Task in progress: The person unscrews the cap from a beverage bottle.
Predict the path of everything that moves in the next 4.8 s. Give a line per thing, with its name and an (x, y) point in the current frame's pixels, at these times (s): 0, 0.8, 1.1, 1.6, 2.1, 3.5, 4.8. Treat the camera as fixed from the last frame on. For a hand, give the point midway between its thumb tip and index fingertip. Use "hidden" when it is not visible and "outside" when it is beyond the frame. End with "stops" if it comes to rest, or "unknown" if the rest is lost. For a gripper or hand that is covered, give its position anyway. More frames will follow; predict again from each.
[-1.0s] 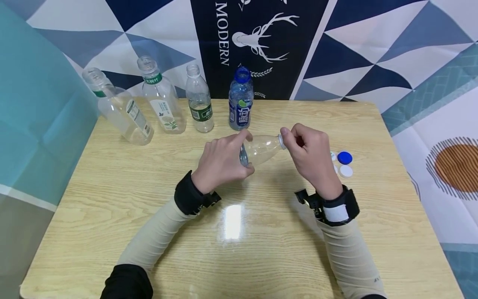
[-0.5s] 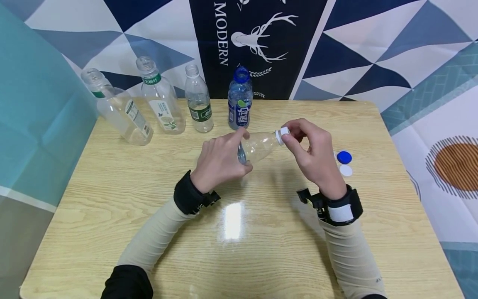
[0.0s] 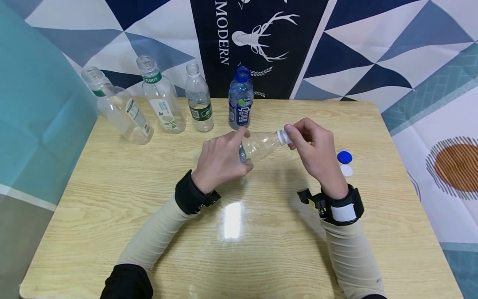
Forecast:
white bottle cap: (287, 136) (284, 131) (285, 133) (285, 132) (290, 134) (336, 182) hidden
right hand: (295, 130) (293, 129) (293, 127) (294, 132) (298, 135) (345, 188) (303, 142)

